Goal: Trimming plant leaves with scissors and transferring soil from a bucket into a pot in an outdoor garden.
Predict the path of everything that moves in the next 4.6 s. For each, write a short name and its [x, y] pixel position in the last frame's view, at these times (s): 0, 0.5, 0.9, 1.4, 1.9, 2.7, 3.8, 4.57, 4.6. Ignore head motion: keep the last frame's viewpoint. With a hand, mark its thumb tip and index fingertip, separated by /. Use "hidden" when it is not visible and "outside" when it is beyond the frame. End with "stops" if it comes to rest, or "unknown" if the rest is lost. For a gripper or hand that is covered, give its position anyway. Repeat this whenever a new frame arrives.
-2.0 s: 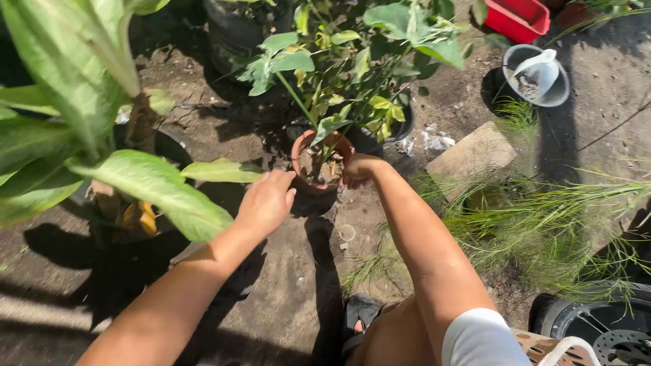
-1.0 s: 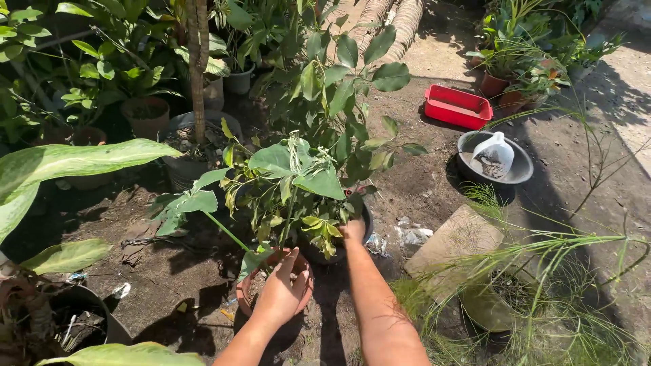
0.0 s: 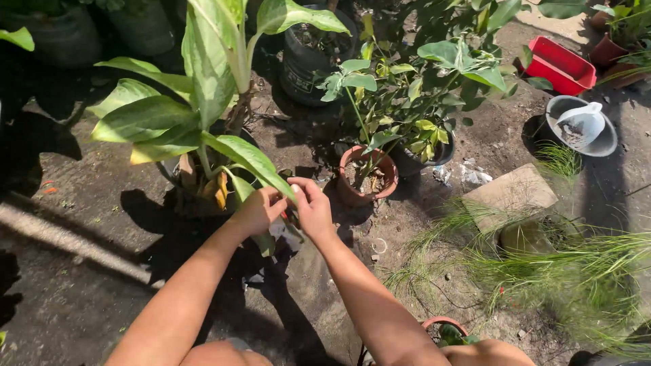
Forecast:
scissors with red and black handles: [289, 211] [213, 206] [269, 201] [267, 187] [289, 184] [288, 147] [302, 164] [322, 159] [320, 157]
yellow-orange withered leaf: [221, 190] [221, 190] [213, 182] [241, 215] [241, 217] [243, 225] stops
left hand: [285, 202]/[284, 202] [229, 196]/[228, 213] [227, 179]/[216, 179] [249, 197]/[243, 200] [243, 149]/[234, 133] [239, 133]/[234, 131] [267, 111]/[265, 123] [259, 135]/[263, 138] [255, 141]/[260, 143]
right hand: [291, 194]/[289, 184] [253, 230]/[244, 215] [258, 211]/[258, 196] [256, 182]/[266, 186] [284, 178]/[274, 184] [279, 150]/[284, 159] [291, 172]/[293, 181] [321, 168]/[327, 173] [320, 168]/[326, 174]

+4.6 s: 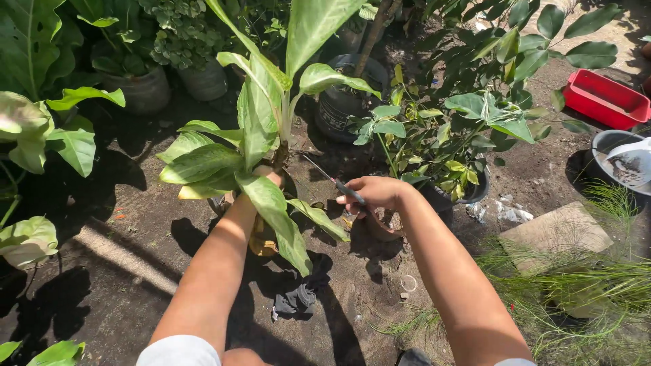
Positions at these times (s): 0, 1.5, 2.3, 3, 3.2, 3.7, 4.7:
scissors with red and black handles: [340, 185] [316, 208] [314, 206] [362, 197] [349, 214] [283, 240] [276, 220]
left hand: [283, 169]/[288, 171] [273, 179]/[270, 177] [263, 183]/[260, 188] [350, 220]/[348, 212] [316, 230]/[320, 229] [239, 205]/[239, 206] [220, 188]/[223, 186]
right hand: [339, 196]/[346, 201] [312, 215]/[315, 221] [304, 217]/[311, 218] [354, 203]/[354, 210] [347, 220]/[349, 221] [283, 244]/[285, 251] [278, 215]/[278, 214]

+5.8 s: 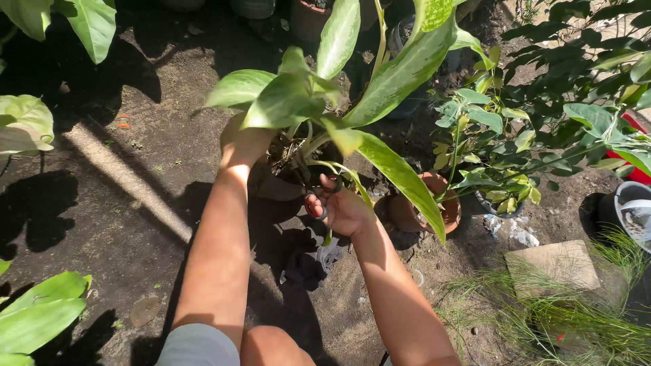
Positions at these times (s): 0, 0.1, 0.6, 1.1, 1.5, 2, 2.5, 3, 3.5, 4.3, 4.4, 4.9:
scissors with red and black handles: [318, 190] [316, 191] [303, 186] [293, 159] [297, 164] [302, 184] [361, 228] [437, 248] [339, 239] [324, 224] [328, 222] [395, 245]
bunch of dried brown leaves: [259, 149] [259, 149] [242, 139] [228, 131] [237, 104] [209, 135] [287, 238] [357, 247] [356, 215] stops
left hand: [275, 117]/[264, 114] [252, 118]/[241, 132] [274, 128]/[274, 127] [278, 139]/[269, 137] [293, 123]/[284, 128] [284, 101]/[278, 98] [312, 215]/[306, 214] [395, 244]/[386, 211] [279, 194]/[275, 195] [264, 132]/[262, 126] [258, 134]/[255, 128] [337, 199]/[318, 195]
right hand: [326, 176]/[307, 190] [326, 172]/[307, 187] [309, 170]/[297, 188] [289, 155]/[289, 157] [303, 157]/[299, 168] [305, 176]/[302, 189] [362, 238]/[362, 233] [437, 258]/[440, 269] [342, 256]/[337, 249] [327, 240]/[323, 234] [333, 237]/[328, 230] [396, 253]/[394, 250]

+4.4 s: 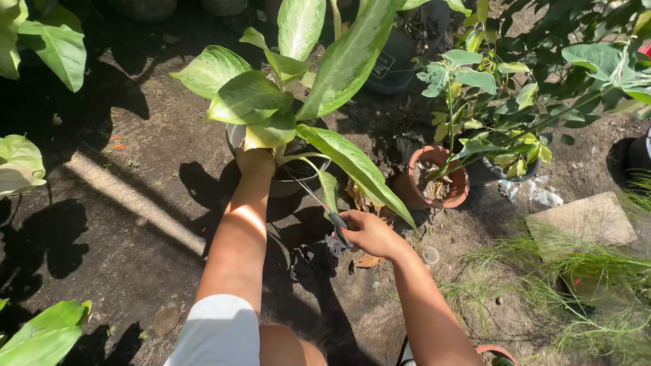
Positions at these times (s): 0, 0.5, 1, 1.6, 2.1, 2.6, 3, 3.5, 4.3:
scissors with red and black handles: [333, 217] [407, 230] [467, 214] [466, 211] [467, 209] [404, 206] [404, 203] [427, 208] hidden
left hand: [253, 135]/[249, 130] [339, 191]/[319, 190] [420, 216]/[419, 208] [421, 186]/[416, 178] [428, 189]/[422, 189] [382, 216]/[375, 213] [343, 223]/[350, 215] [339, 221]/[337, 220] [343, 223]/[340, 213]
right hand: [339, 231]/[333, 224] [408, 238]/[407, 235] [463, 220]/[459, 230] [459, 217]/[459, 224] [459, 215]/[456, 218] [404, 214]/[404, 221] [404, 213]/[405, 215] [425, 213]/[434, 228] [436, 201]/[437, 199]

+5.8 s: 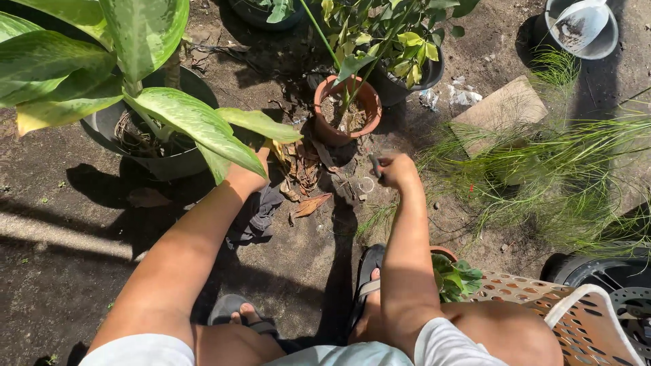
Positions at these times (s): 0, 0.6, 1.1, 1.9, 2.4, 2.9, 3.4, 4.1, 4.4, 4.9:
scissors with red and black handles: [374, 163] [344, 174] [339, 170] [330, 178] [309, 145] [383, 44] hidden hidden hidden hidden
dark gray cloth: [254, 216] [254, 216] [254, 216] [268, 207] [288, 186] outside hidden hidden hidden hidden
left hand: [263, 166]/[263, 156] [239, 212]/[227, 214] [185, 210]/[167, 205] [274, 230]/[277, 192] [279, 176]/[279, 166] [311, 94]/[310, 64] unknown
right hand: [374, 166]/[375, 163] [350, 185]/[352, 174] [347, 187]/[348, 178] [328, 192]/[345, 184] [307, 152]/[325, 155] [379, 63]/[389, 52] unknown

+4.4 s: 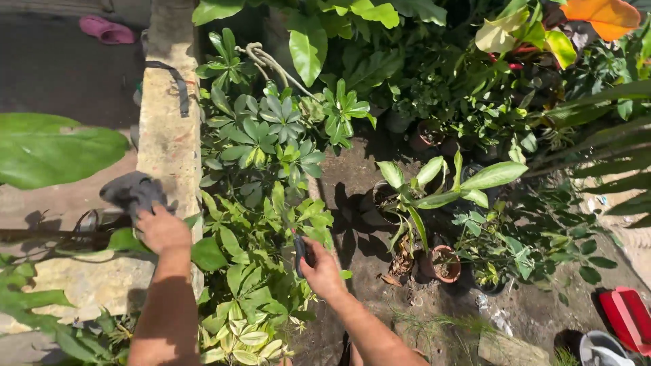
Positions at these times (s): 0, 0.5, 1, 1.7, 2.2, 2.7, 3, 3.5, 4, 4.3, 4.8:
scissors with red and black handles: [298, 242] [335, 241] [451, 273] [521, 338] outside outside outside outside outside outside outside
dark gray cloth: [134, 193] [151, 223] hidden hidden hidden hidden hidden hidden hidden hidden hidden
left hand: [171, 218]/[155, 205] [271, 223]/[257, 202] [414, 284]/[409, 273] [501, 337]/[496, 343] outside outside outside outside outside unknown
right hand: [298, 260]/[302, 240] [333, 260]/[339, 242] [442, 295]/[453, 283] outside outside outside outside outside unknown

